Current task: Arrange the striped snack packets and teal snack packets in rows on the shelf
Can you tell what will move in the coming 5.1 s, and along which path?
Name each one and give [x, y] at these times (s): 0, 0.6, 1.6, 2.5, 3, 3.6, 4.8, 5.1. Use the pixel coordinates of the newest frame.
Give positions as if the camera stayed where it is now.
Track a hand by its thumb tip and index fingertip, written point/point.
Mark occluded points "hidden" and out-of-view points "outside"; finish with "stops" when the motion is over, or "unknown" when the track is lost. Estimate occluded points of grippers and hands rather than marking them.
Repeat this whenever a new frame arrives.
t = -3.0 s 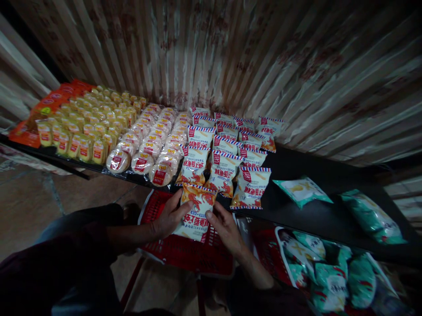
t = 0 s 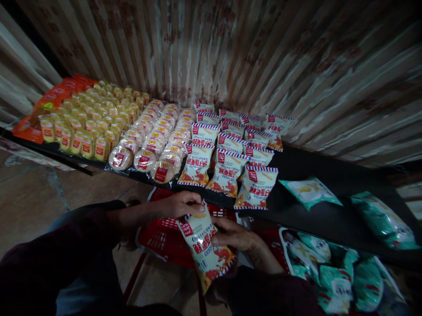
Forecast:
striped snack packet: [206, 247] [225, 223] [228, 213] [247, 198] [253, 195] [235, 186] [225, 187] [226, 187]
left hand: [210, 211]/[198, 213] [221, 178]/[211, 188] [217, 181]/[212, 180] [233, 210]/[243, 198] [238, 207]/[238, 184] [249, 204]/[238, 185] [222, 177]/[222, 171] [223, 176]/[222, 171]
right hand: [214, 244]/[196, 225] [233, 219]/[214, 198] [233, 211]/[219, 195] [251, 199]/[238, 183] [257, 195]/[250, 178] [241, 203]/[245, 185] [241, 200]/[243, 187] [241, 201]/[240, 192]

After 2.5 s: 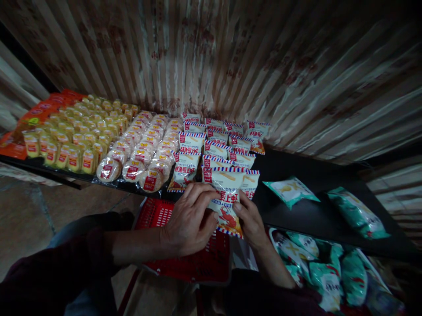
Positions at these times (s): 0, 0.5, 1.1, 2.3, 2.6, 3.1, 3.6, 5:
striped snack packet: [229, 200] [234, 197] [217, 190] [209, 192] [210, 191] [205, 195] [220, 203] [221, 193]
left hand: [215, 213]/[224, 200] [218, 209]/[219, 188] [227, 205]/[221, 189] [205, 182]/[207, 176] [206, 181]/[207, 176] [208, 185]/[205, 180] [210, 191]/[210, 182] [212, 188]/[211, 178]
right hand: [233, 202]/[223, 187] [238, 197]/[233, 181] [224, 205]/[228, 188] [225, 203]/[226, 190] [225, 204]/[222, 195] [223, 213]/[220, 195] [230, 224]/[226, 192] [225, 207]/[230, 190]

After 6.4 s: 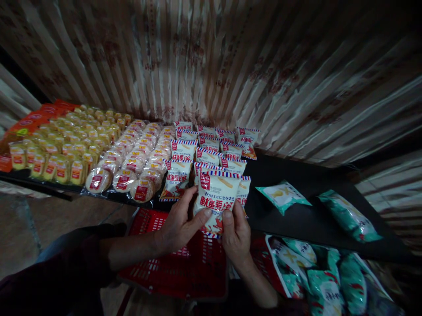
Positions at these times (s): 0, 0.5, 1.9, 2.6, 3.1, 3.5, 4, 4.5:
striped snack packet: [216, 202] [233, 190] [279, 154] [269, 148] [261, 147] stops
left hand: [209, 210]/[205, 190] [228, 198]/[224, 183] [274, 169]/[272, 153] [262, 150]/[262, 147] [256, 154]/[254, 150] [257, 155]/[255, 151] [255, 156]/[252, 154] [254, 154]/[250, 154]
right hand: [223, 210]/[224, 194] [241, 200]/[237, 187] [285, 163]/[278, 162] [275, 153]/[270, 151] [264, 153]/[260, 150] [264, 154]/[261, 150] [263, 151]/[258, 149] unknown

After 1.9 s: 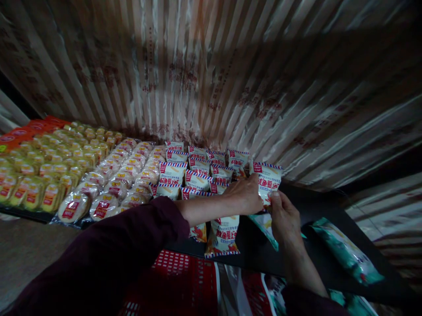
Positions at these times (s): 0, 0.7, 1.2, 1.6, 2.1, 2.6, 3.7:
striped snack packet: [266, 183] [257, 173] [249, 171] [249, 170] [250, 172] [248, 172] [244, 175]
left hand: [261, 199]/[259, 181] [250, 176]/[251, 172] [245, 178]/[243, 174] [246, 180]/[245, 175] [244, 181]/[241, 178] [243, 179]/[240, 178] [236, 239]/[249, 238]
right hand: [272, 192]/[266, 189] [263, 178]/[259, 176] [254, 176]/[250, 173] [254, 177]/[251, 173] [252, 175]/[248, 172] unknown

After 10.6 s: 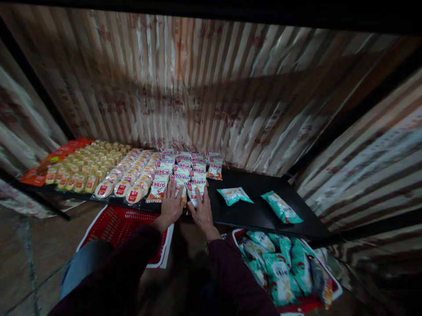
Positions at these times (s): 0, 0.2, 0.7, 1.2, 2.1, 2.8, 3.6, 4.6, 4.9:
left hand: [183, 197]/[183, 185] [182, 197]/[182, 185] [188, 198]/[190, 186] [191, 200]/[195, 188] [191, 198]/[192, 186] [190, 202]/[194, 187] stops
right hand: [191, 201]/[196, 188] [193, 197]/[199, 184] [193, 199]/[202, 187] [195, 200]/[202, 187] [195, 199]/[201, 186] [194, 195]/[201, 184] [196, 197]/[202, 185] [195, 195]/[200, 185] [197, 197]/[205, 186]

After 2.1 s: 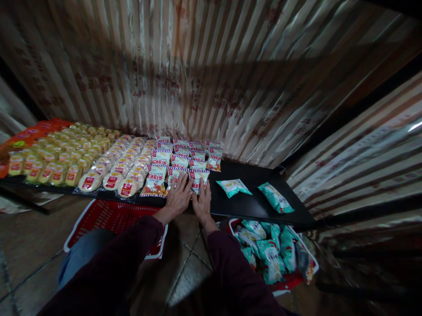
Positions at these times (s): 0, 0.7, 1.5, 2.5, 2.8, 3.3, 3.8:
red basket of teal packets: [270, 254] [270, 254] [270, 254] [270, 254] [270, 254] [268, 256] [252, 252]
right hand: [195, 193]/[202, 179] [195, 189]/[202, 177] [197, 191]/[203, 178] [196, 189]/[201, 178] [199, 191]/[206, 180] [235, 253]/[235, 252] [219, 240]/[221, 243]

